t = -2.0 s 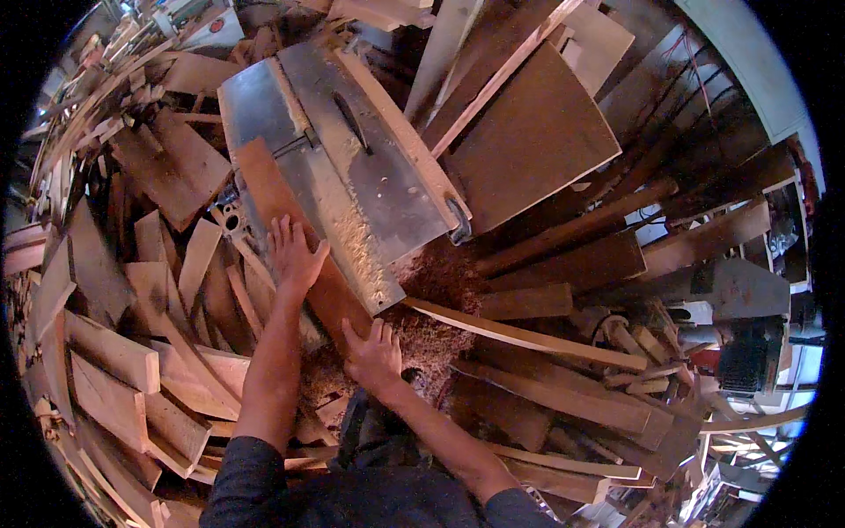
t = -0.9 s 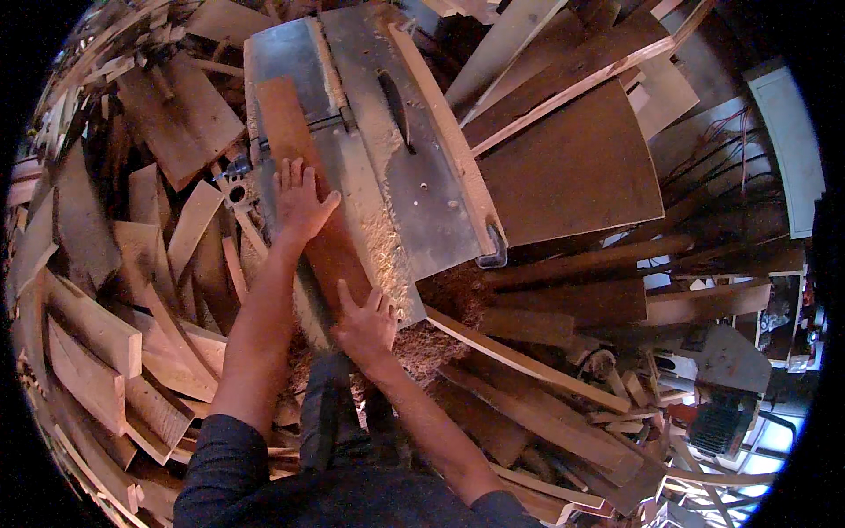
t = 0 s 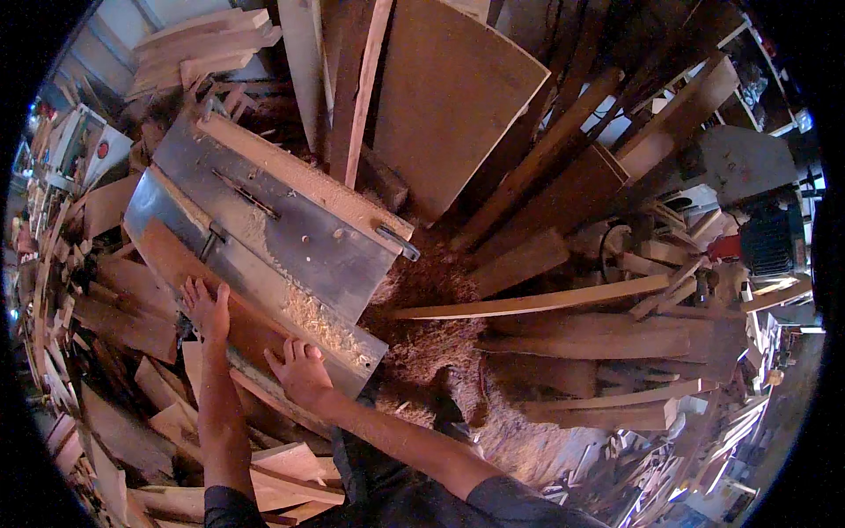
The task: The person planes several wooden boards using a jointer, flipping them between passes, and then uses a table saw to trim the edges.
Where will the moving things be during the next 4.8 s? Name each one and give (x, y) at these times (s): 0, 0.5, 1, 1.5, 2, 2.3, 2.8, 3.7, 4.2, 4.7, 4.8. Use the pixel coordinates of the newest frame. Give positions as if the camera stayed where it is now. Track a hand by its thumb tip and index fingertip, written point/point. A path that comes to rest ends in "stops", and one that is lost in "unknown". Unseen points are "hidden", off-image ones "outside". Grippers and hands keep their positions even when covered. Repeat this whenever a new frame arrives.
long reddish-brown wooden board: (211, 293) (205, 283) (201, 275) (196, 268) (182, 263) (173, 259) (159, 244) (190, 279) (212, 335) (337, 349) (340, 358)
left hand: (223, 287)/(199, 281) (219, 275)/(195, 268) (216, 261)/(192, 255) (210, 266)/(191, 262) (290, 354)/(274, 364) (287, 353)/(272, 363) (292, 355)/(275, 364) (287, 351)/(273, 361) (261, 346)/(270, 327) (270, 364)/(279, 329) (277, 377)/(287, 340)
right hand: (290, 375)/(272, 348) (284, 367)/(264, 333) (277, 356)/(254, 319) (271, 338)/(252, 302) (256, 312)/(234, 277) (239, 300)/(220, 266) (213, 282)/(198, 248) (257, 290)/(258, 289) (309, 355)/(287, 356) (501, 383)/(470, 380) (508, 385)/(480, 384)

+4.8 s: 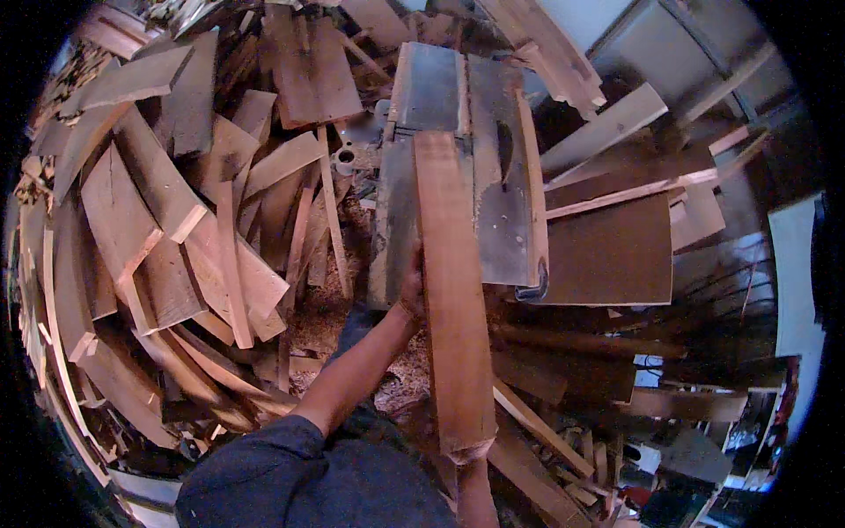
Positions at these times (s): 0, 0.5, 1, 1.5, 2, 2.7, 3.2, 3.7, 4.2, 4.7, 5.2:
long reddish-brown wooden board: (453, 284) (490, 261) (444, 348) (414, 291) (412, 246) (412, 217) (422, 200) (430, 183) (431, 165) (434, 152) (434, 137)
left hand: (422, 240)/(459, 237) (467, 297)/(476, 270) (438, 378)/(470, 379) (436, 293)/(430, 267) (437, 238)/(426, 217) (435, 207)/(426, 188) (445, 186)/(437, 167) (454, 174)/(446, 155) (453, 157)/(445, 139) (455, 144)/(446, 126) (456, 133)/(448, 115)
right hand: (486, 415)/(463, 398) (529, 421)/(516, 406) (509, 461)/(497, 451) (423, 405)/(413, 400) (420, 356)/(409, 352) (379, 349)/(420, 313) (388, 313)/(427, 282) (408, 293)/(433, 263) (399, 271)/(435, 233) (397, 258)/(435, 220) (402, 238)/(437, 202)

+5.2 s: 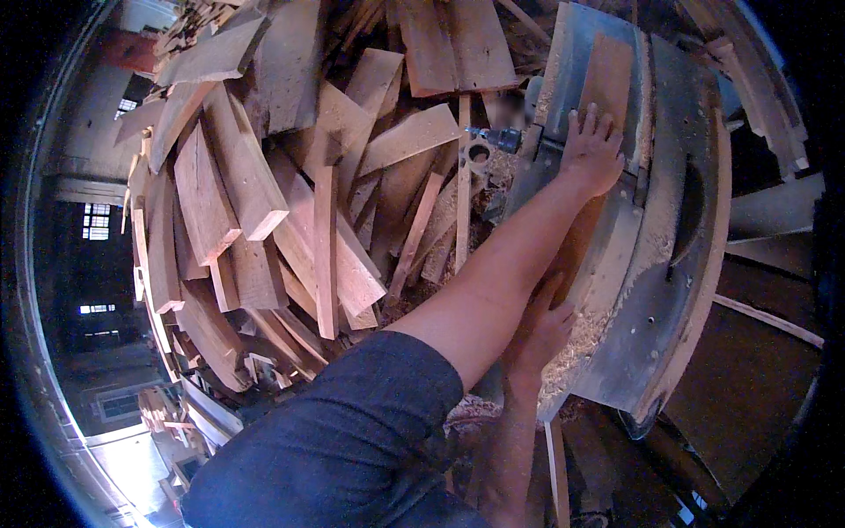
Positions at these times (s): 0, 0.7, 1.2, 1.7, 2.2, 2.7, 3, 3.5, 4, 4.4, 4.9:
long reddish-brown wooden board: (590, 161) (598, 140) (601, 126) (598, 135) (599, 123) (608, 111) (617, 79) (614, 59) (602, 199) (597, 248) (566, 380)
left hand: (624, 156)/(617, 124) (630, 138)/(623, 106) (632, 120)/(624, 94) (626, 107)/(622, 81) (631, 90)/(626, 67) (639, 80)/(633, 57) (627, 104)/(625, 76) (406, 327)/(397, 307) (566, 226)/(588, 231) (592, 226)/(620, 243) (525, 441)/(540, 404)
right hand: (512, 297)/(568, 270) (525, 278)/(578, 247) (527, 262)/(587, 228) (528, 240)/(588, 206) (535, 210)/(593, 185) (549, 187)/(604, 164) (562, 177)/(602, 153) (596, 135)/(632, 116) (615, 365)/(583, 334) (575, 388)/(629, 361) (530, 495)/(531, 468)

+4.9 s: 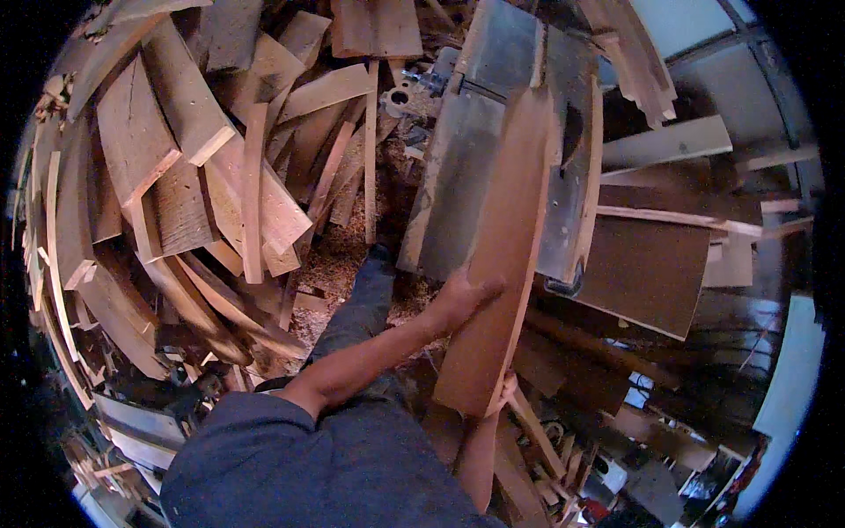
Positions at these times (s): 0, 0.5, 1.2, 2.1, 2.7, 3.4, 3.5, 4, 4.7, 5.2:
long reddish-brown wooden board: (508, 244) (476, 294) (517, 306) (457, 266) (457, 264) (462, 228) (462, 227) (463, 224) (473, 290) (462, 282)
left hand: (504, 280)/(497, 263) (469, 321)/(469, 312) (498, 287)/(510, 280) (468, 246)/(461, 249) (464, 270)/(445, 248) (486, 248)/(475, 208) (486, 246)/(476, 206) (486, 239)/(480, 202) (461, 281)/(480, 295) (459, 289)/(454, 283)
right hand: (508, 373)/(496, 350) (478, 401)/(464, 388) (532, 420)/(492, 379) (412, 405)/(455, 379) (419, 384)/(446, 361) (410, 359)/(440, 327) (411, 356)/(441, 325) (411, 355)/(442, 326) (460, 418)/(448, 386) (421, 401)/(459, 380)

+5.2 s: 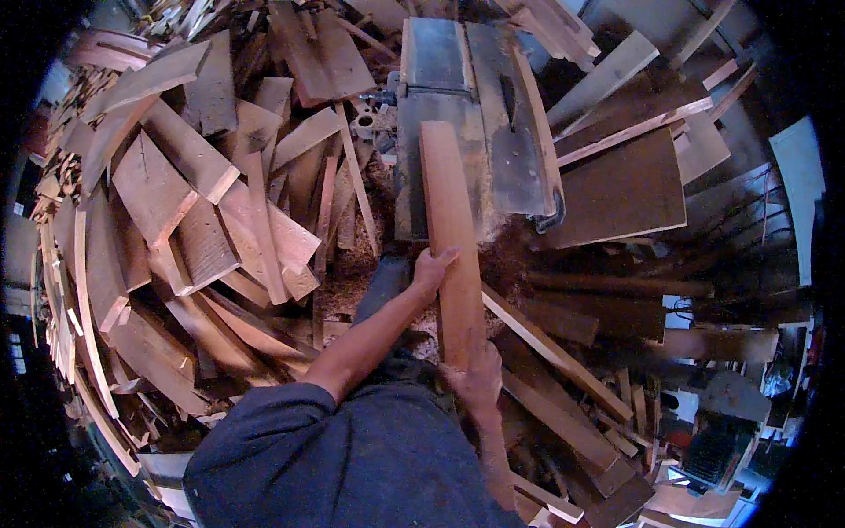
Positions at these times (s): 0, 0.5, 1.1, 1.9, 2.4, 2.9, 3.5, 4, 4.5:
long reddish-brown wooden board: (456, 240) (441, 224) (440, 187) (437, 152) (441, 145) (438, 113) (436, 72) (438, 52) (440, 46)
left hand: (457, 250)/(453, 251) (457, 230)/(437, 203) (462, 182)/(443, 166) (458, 150)/(444, 135) (461, 143)/(445, 128) (408, 186)/(394, 183) (411, 190)/(398, 191) (409, 198)/(395, 197) (408, 191)/(395, 192)
right hand: (452, 364)/(481, 330) (431, 348)/(458, 305) (426, 317)/(452, 276) (420, 271)/(452, 233) (426, 264)/(452, 225) (430, 207)/(452, 170) (434, 145)/(453, 116) (432, 112)/(448, 88) (433, 90)/(448, 70)

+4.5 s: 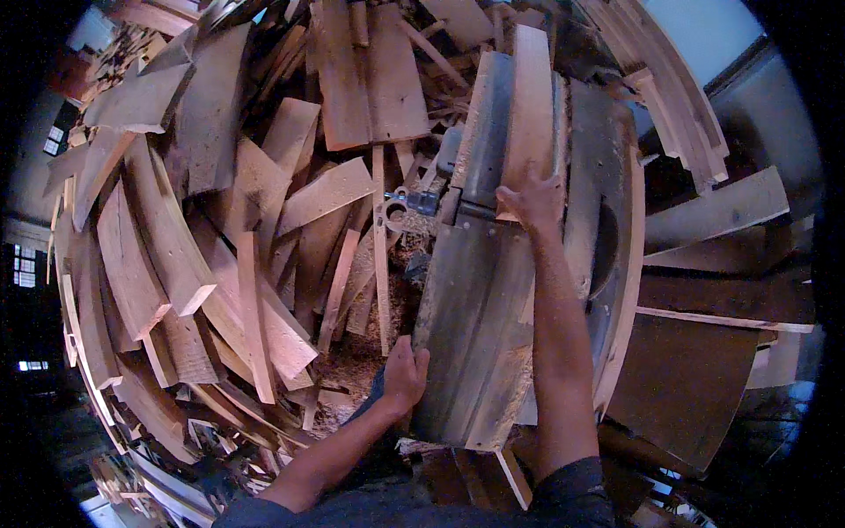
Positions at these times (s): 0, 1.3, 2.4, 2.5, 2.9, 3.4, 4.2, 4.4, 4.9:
long reddish-brown wooden board: (532, 121) (500, 371) (445, 386) (454, 376) (464, 337) (468, 325) (475, 307) (479, 301) (486, 288)
left hand: (427, 352)/(412, 342) (492, 419)/(503, 401) (476, 386)/(469, 349) (482, 377)/(476, 339) (499, 324)/(489, 287) (503, 310)/(494, 273) (509, 288)/(500, 253) (512, 283)/(504, 248) (519, 257)/(508, 224)
right hand: (503, 194)/(534, 164) (456, 490)/(480, 469) (416, 484)/(436, 468) (418, 473)/(441, 457) (408, 461)/(443, 441) (408, 456)/(448, 431) (410, 443)/(453, 413) (416, 438)/(455, 407) (427, 423)/(460, 389)

